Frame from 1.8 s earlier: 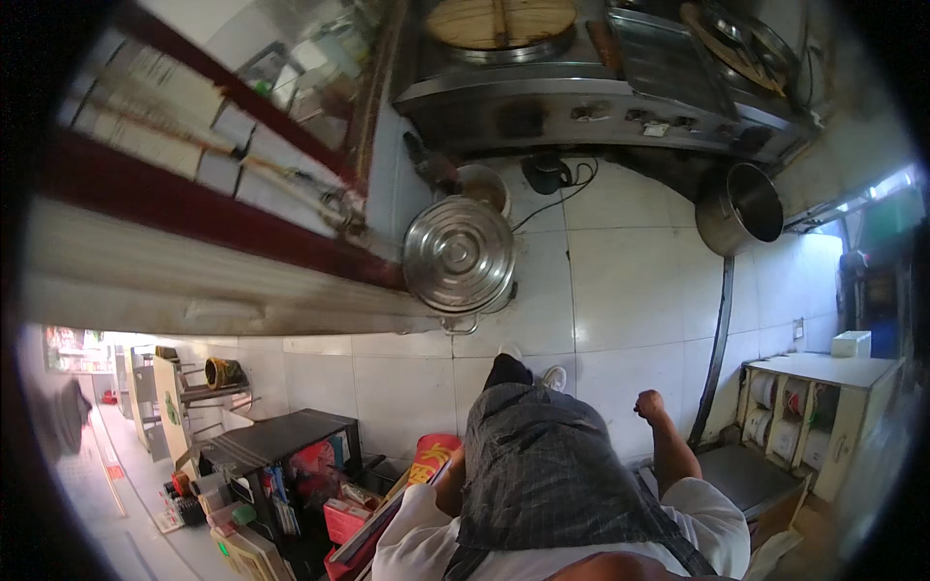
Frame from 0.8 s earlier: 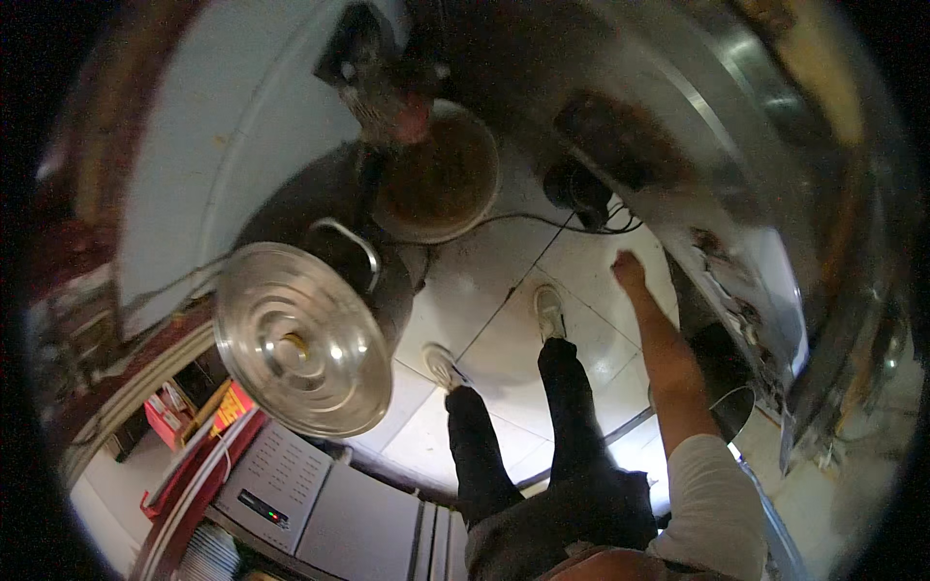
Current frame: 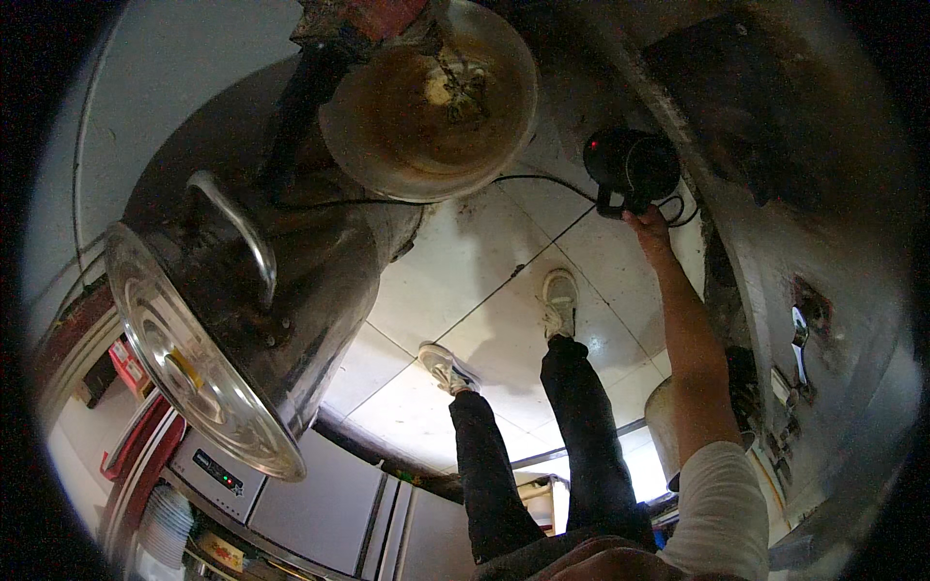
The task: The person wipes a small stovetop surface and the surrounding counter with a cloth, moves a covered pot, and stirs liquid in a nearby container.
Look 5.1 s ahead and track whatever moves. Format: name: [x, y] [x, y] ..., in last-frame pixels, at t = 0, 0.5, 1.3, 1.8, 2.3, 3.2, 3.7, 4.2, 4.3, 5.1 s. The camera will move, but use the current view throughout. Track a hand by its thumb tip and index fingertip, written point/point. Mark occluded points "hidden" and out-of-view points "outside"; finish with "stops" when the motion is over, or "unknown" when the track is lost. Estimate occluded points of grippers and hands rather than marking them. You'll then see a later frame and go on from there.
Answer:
left hand: [472, 528]/[468, 524] [471, 522]/[468, 515] [431, 514]/[434, 506] [387, 523]/[391, 520] [388, 579]/[388, 577] outside outside outside outside outside
right hand: [627, 212]/[634, 205] [633, 374]/[639, 366] [468, 399]/[470, 390] [271, 354]/[265, 344] [283, 477]/[279, 473] [276, 501]/[277, 491] [283, 500]/[281, 489] [285, 507]/[286, 501] [283, 509]/[285, 502] [286, 484]/[284, 478]

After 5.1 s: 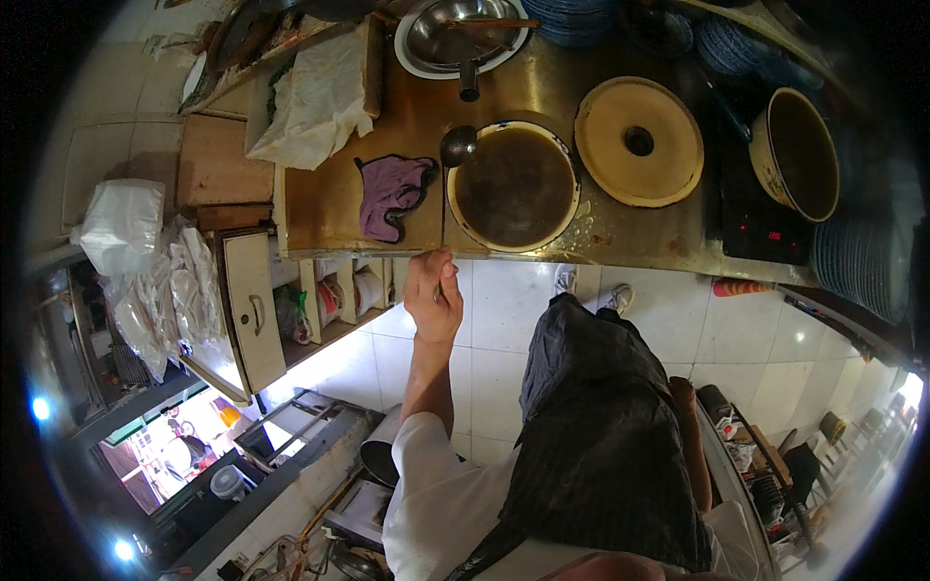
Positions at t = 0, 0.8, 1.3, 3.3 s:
small all-metal ladle: [445, 206] [449, 209] [470, 225] [473, 241]
left hand: [448, 262]/[447, 251] [454, 258]/[452, 246] [472, 285]/[473, 272] [576, 259]/[579, 258]

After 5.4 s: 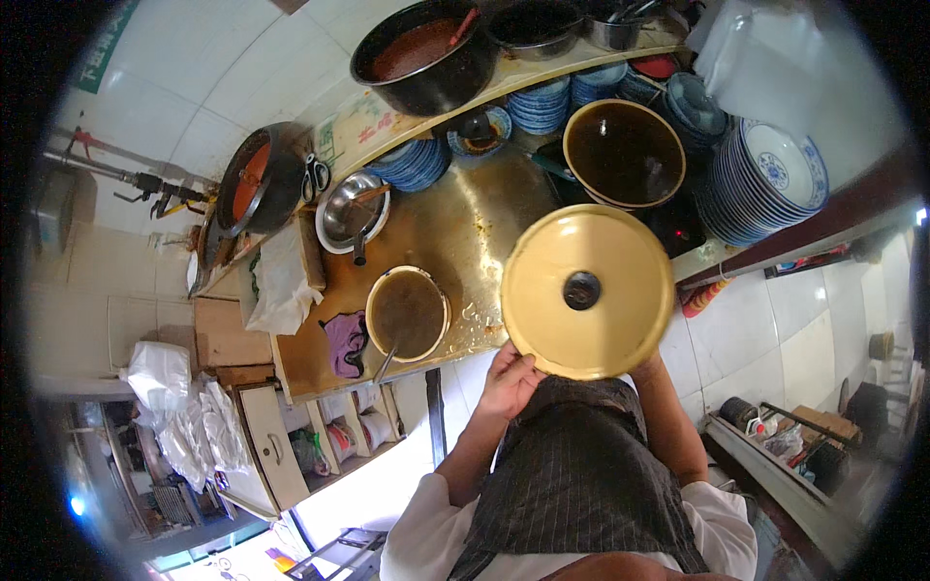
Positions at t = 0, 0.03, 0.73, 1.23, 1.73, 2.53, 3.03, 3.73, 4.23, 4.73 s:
yellow enamel lid with black knob: [584, 290] [573, 287] [614, 297] [536, 261] [523, 251] [632, 144] stops
left hand: [531, 356]/[537, 330] [526, 353]/[530, 328] [549, 368]/[564, 339] [516, 332]/[514, 315] [503, 327]/[503, 306] [531, 382]/[537, 366] [509, 390]/[508, 379] [484, 400]/[484, 394] [444, 389]/[443, 384] [449, 395]/[448, 392]
right hand: [622, 306]/[606, 295] [618, 306]/[603, 295] [644, 298]/[624, 279] [600, 308]/[591, 298] [625, 331]/[612, 316] [637, 134]/[636, 123] [632, 136]/[633, 126] [610, 157]/[627, 124] [639, 145]/[638, 114] [638, 146]/[639, 118]

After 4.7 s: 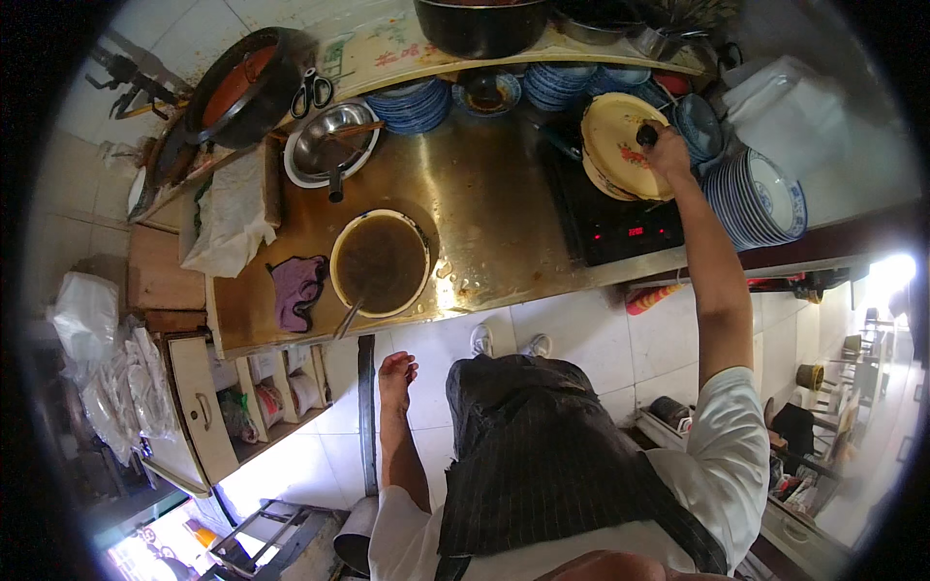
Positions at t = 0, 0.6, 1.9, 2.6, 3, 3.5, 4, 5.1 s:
yellow enamel lid with black knob: [634, 144] [632, 143] [670, 137] [508, 226] [505, 229] stops
large ladle with dark green handle: [535, 128] [535, 128] [535, 128] [535, 128] [535, 128] [525, 126] [503, 99] [627, 131]
left hand: [407, 359]/[406, 355] [414, 363]/[413, 359] [402, 355]/[397, 347] [447, 370]/[453, 360] [517, 186]/[522, 167] [533, 161]/[541, 137] [499, 106]/[494, 96] [592, 202]/[575, 177]
right hand: [646, 146]/[653, 122] [644, 143]/[646, 119] [694, 151]/[684, 139] [524, 253]/[516, 245] [526, 293]/[521, 288] [615, 344]/[614, 336] [625, 320]/[621, 313] [612, 329]/[612, 319]

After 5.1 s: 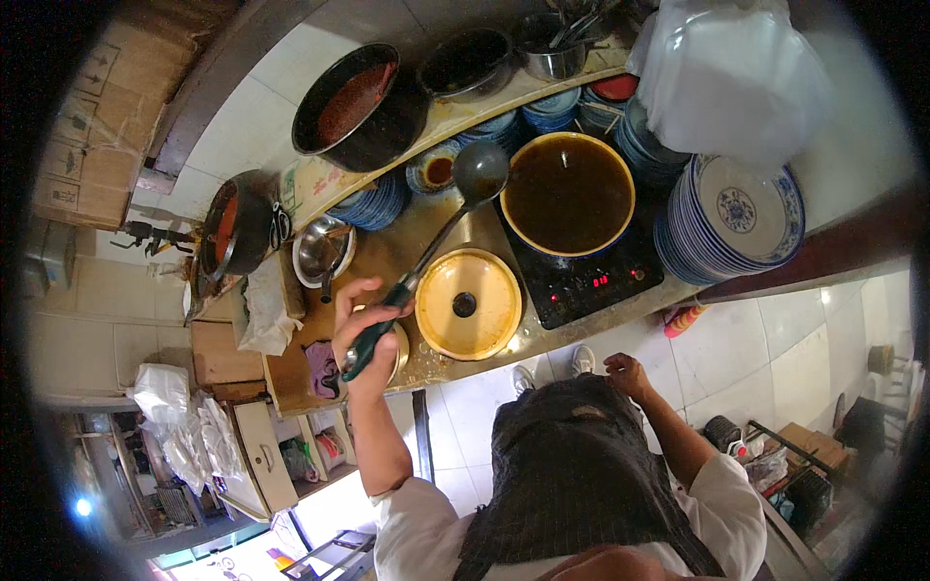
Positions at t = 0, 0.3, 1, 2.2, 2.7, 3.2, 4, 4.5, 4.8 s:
large ladle with dark green handle: [432, 250] [491, 242] [530, 238] [453, 261] [355, 339] [318, 421] [316, 433] [340, 423] [333, 421]
left hand: [406, 333]/[398, 310] [482, 306]/[492, 289] [502, 274]/[504, 261] [445, 289]/[442, 278] [364, 364]/[357, 355] [343, 444]/[334, 441] [362, 465]/[360, 456] [380, 471]/[381, 464] [352, 459]/[352, 456]
right hand: [609, 376]/[609, 365] [610, 377]/[609, 364] [619, 373]/[617, 364] [608, 377]/[603, 369] [595, 381]/[592, 370] [564, 377]/[563, 372] [560, 388]/[555, 383] [547, 388]/[543, 381] [545, 384]/[542, 379]

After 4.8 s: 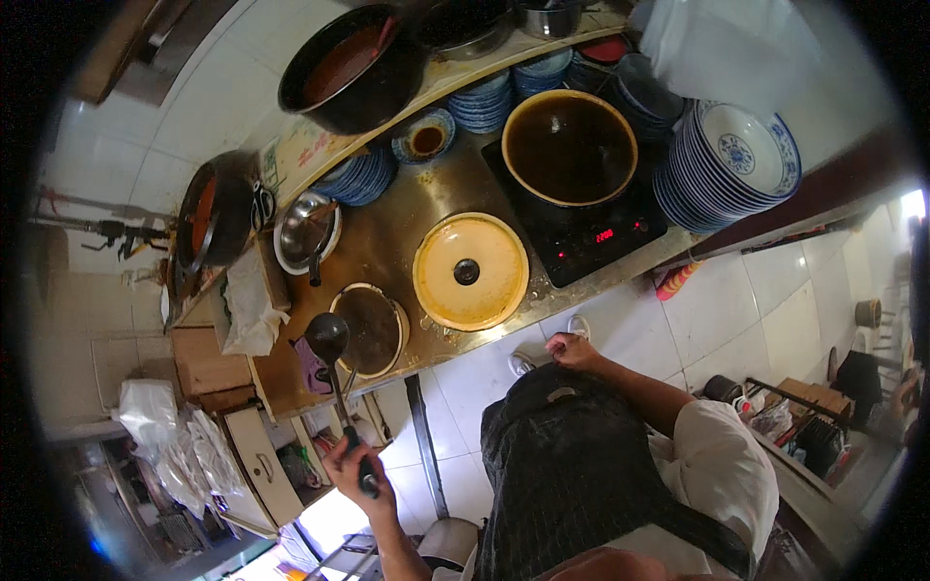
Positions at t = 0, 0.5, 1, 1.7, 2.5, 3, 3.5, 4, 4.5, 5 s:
yellow enamel lid with black knob: [468, 272] [468, 272] [468, 272] [466, 269] [508, 300] [530, 271] [551, 131] [570, 141] stops
large ladle with dark green handle: [343, 410] [384, 311] [406, 200] [414, 168] [432, 191] stops
left hand: [366, 453]/[366, 449] [370, 373]/[358, 368] [402, 229]/[393, 226] [414, 191]/[408, 189] [431, 269]/[421, 255] [447, 305]/[468, 290] [511, 278]/[527, 264] [475, 337]/[484, 324] stops
right hand: [553, 351]/[549, 346] [527, 338]/[525, 320] [517, 321]/[508, 311] [511, 306]/[504, 304] [562, 341]/[551, 327] [579, 277]/[562, 257] [572, 107]/[567, 96] [568, 130]/[571, 121] [573, 129]/[575, 111] [575, 134]/[573, 114]

